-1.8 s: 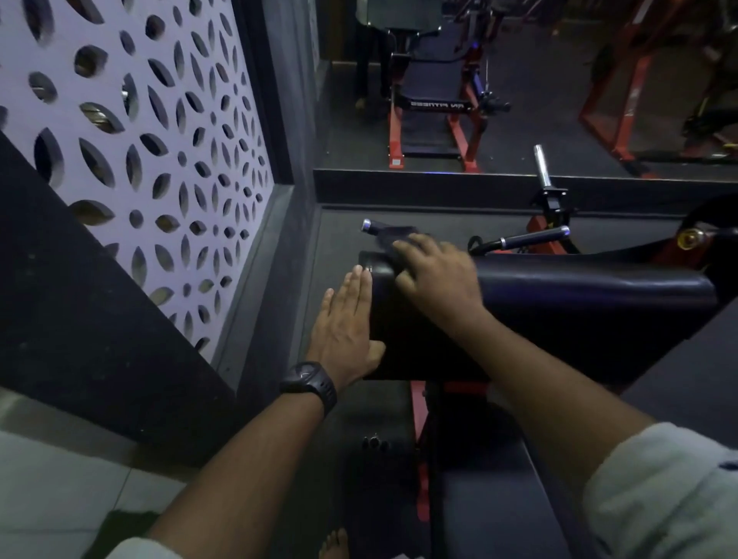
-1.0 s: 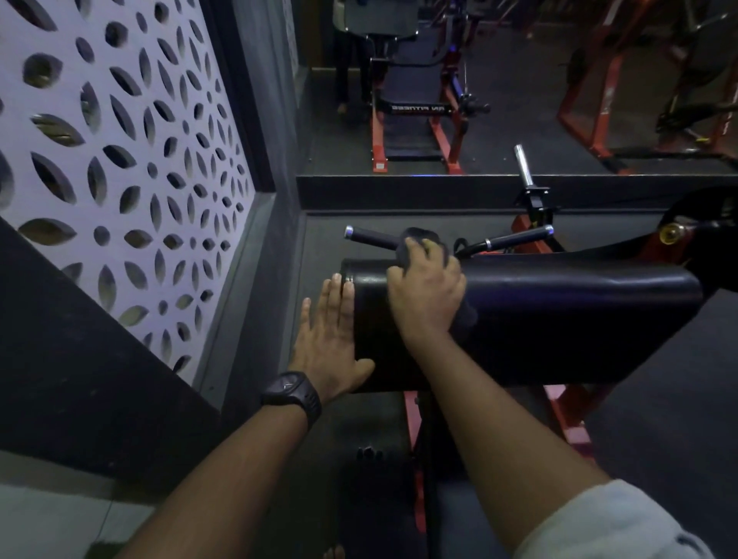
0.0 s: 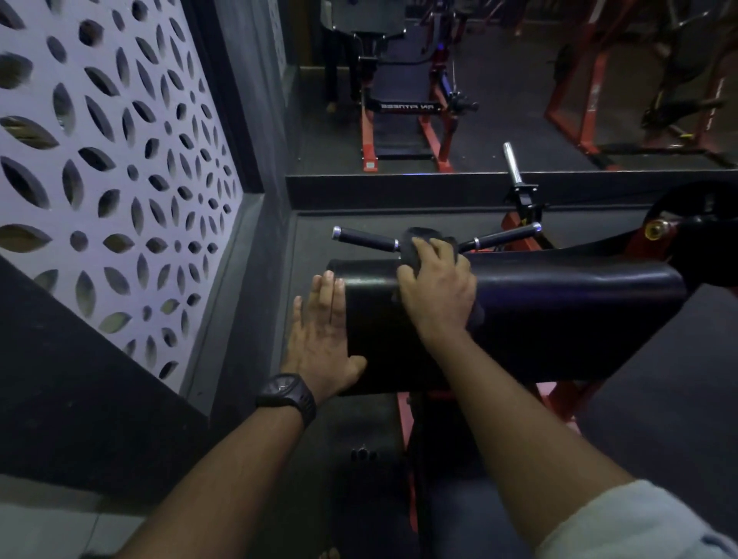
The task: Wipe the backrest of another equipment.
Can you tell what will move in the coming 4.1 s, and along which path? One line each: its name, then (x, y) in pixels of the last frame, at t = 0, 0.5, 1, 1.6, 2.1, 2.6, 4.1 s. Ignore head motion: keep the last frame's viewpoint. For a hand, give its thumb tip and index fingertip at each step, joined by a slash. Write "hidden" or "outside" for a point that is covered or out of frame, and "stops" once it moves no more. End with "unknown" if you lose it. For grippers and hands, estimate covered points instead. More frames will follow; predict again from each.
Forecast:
dark cleaning cloth: (424, 244) (380, 257) (437, 244) (454, 241) (405, 257) (469, 241) (498, 243)
left hand: (359, 362)/(335, 281) (362, 350)/(342, 277) (372, 343)/(351, 273) (383, 338)/(367, 269) (391, 335)/(372, 268) (402, 330)/(379, 268) (437, 326)/(409, 267)
right hand: (401, 275)/(413, 244) (377, 305)/(373, 264) (399, 282)/(410, 248) (424, 269)/(435, 246) (409, 295)/(405, 258) (431, 277)/(446, 246) (486, 266)/(499, 241)

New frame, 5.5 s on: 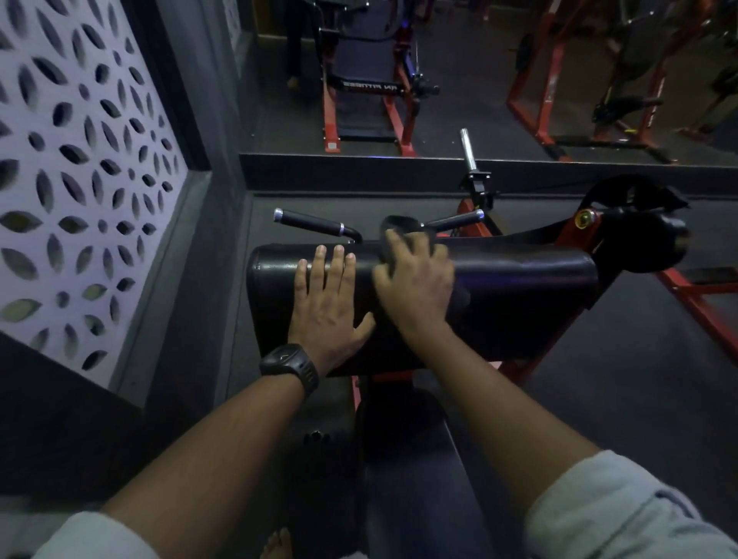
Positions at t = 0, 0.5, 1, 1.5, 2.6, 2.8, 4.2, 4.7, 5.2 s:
dark cleaning cloth: (404, 233) (423, 232) (418, 236) (441, 235) (495, 233) (475, 234) (515, 249) (571, 233) (574, 232)
left hand: (370, 314)/(345, 258) (378, 316)/(360, 262) (394, 319)/(378, 264) (408, 316)/(390, 264) (446, 313)/(422, 263) (449, 313)/(425, 263) (494, 314)/(469, 265) (504, 316)/(481, 266) (516, 314)/(492, 265)
right hand: (384, 266)/(396, 232) (427, 254)/(444, 225) (402, 274)/(411, 239) (446, 251)/(453, 226) (472, 259)/(485, 232) (483, 254)/(486, 225) (521, 277)/(517, 245) (537, 258)/(542, 234) (565, 247)/(565, 229)

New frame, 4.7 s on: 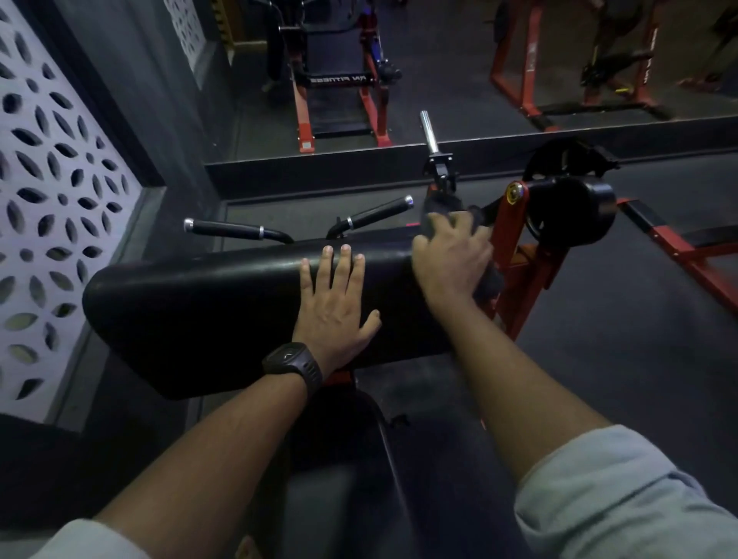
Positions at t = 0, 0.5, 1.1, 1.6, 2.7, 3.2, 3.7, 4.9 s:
dark cleaning cloth: (447, 213) (456, 211) (497, 282) (503, 246) (487, 262) (478, 276) (474, 285) (471, 314)
left hand: (377, 313)/(355, 260) (391, 309)/(368, 258) (416, 307)/(412, 259) (474, 269)/(473, 227) (471, 276)/(475, 223) stops
right hand: (412, 245)/(422, 218) (444, 229)/(450, 209) (497, 286)/(519, 271) (502, 269)/(511, 237) (491, 276)/(490, 245) (490, 284)/(484, 265) (484, 295)/(479, 275) (481, 300)/(469, 293)

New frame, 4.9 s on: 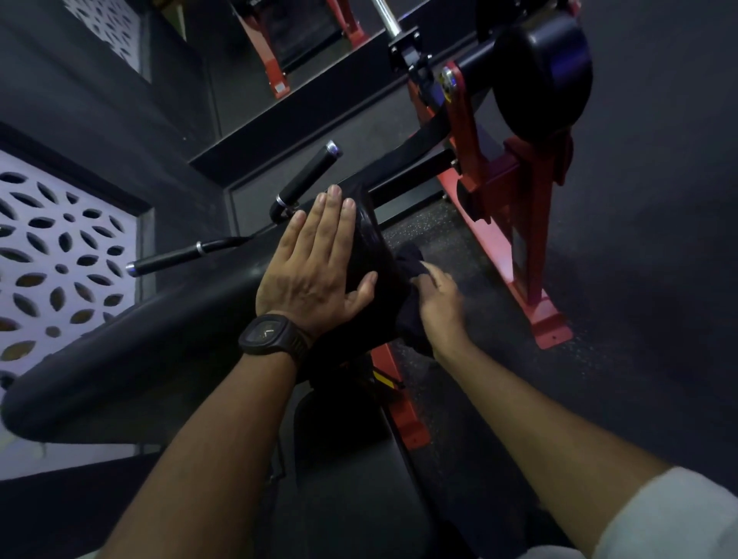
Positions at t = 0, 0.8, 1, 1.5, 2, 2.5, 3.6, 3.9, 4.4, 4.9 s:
dark cleaning cloth: (411, 290) (382, 233) (397, 259) (394, 252) (418, 297) (442, 293) (396, 250) (380, 220) (293, 230) (110, 349)
left hand: (367, 263)/(337, 197) (366, 263)/(337, 198) (366, 263)/(338, 197) (367, 263)/(339, 197) (368, 262)/(340, 198) (367, 263)/(339, 198) (366, 264)/(339, 200) (367, 266)/(342, 201) (298, 287)/(304, 242) (140, 404)/(125, 376)
right hand: (414, 273)/(407, 261) (394, 255)/(389, 210) (408, 266)/(399, 226) (409, 269)/(396, 234) (430, 295)/(418, 277) (437, 290)/(441, 273) (405, 257)/(398, 239) (388, 228)/(389, 201) (295, 248)/(311, 193) (120, 377)/(114, 311)

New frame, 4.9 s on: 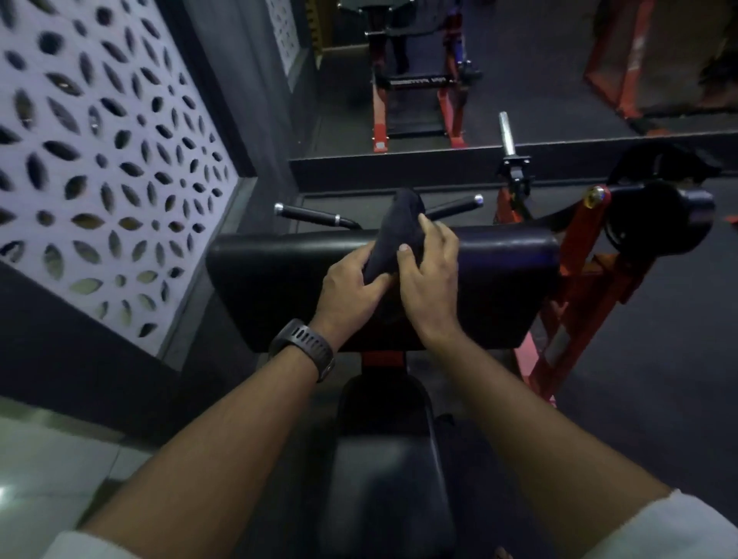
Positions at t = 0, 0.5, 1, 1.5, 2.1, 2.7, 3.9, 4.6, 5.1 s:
dark cleaning cloth: (398, 234) (277, 336) (199, 352) (192, 316) (212, 320) (212, 311) (196, 270) (222, 309) (217, 308)
left hand: (384, 280)/(385, 257) (284, 356)/(265, 328) (226, 373)/(196, 360) (252, 368)/(227, 360) (271, 363)/(246, 348) (284, 361)/(264, 350) (274, 366)/(236, 350) (274, 370)/(245, 342) (267, 369)/(251, 348)
right hand: (398, 253)/(417, 213) (294, 354)/(275, 318) (205, 355)/(169, 337) (210, 354)/(213, 339) (226, 346)/(226, 338) (227, 354)/(226, 334) (208, 293)/(208, 284) (229, 351)/(230, 328) (226, 340)/(228, 324)

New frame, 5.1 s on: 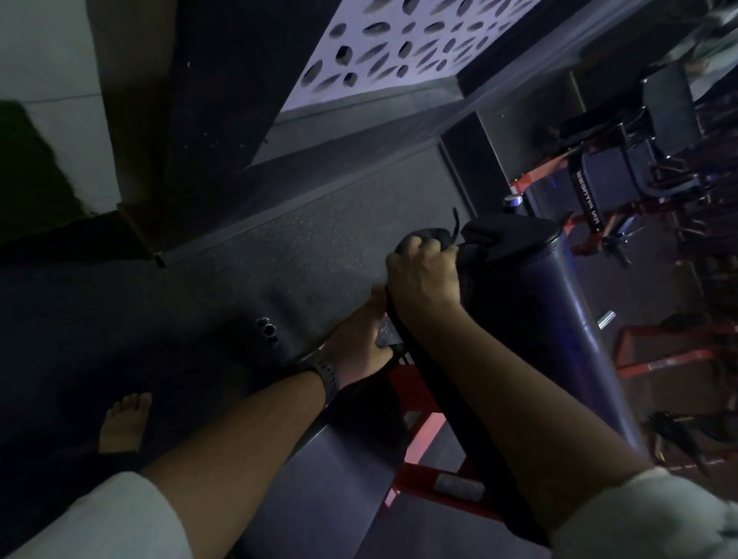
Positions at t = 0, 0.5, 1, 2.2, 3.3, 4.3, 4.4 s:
dark cleaning cloth: (427, 240) (431, 242) (490, 232) (602, 259) outside outside outside
left hand: (385, 339)/(393, 301) (388, 350)/(389, 286) (385, 350)/(384, 282) (447, 346)/(467, 271) outside outside outside
right hand: (396, 275)/(408, 259) (393, 285)/(403, 264) (440, 264)/(440, 254) (575, 317)/(592, 262) outside outside outside

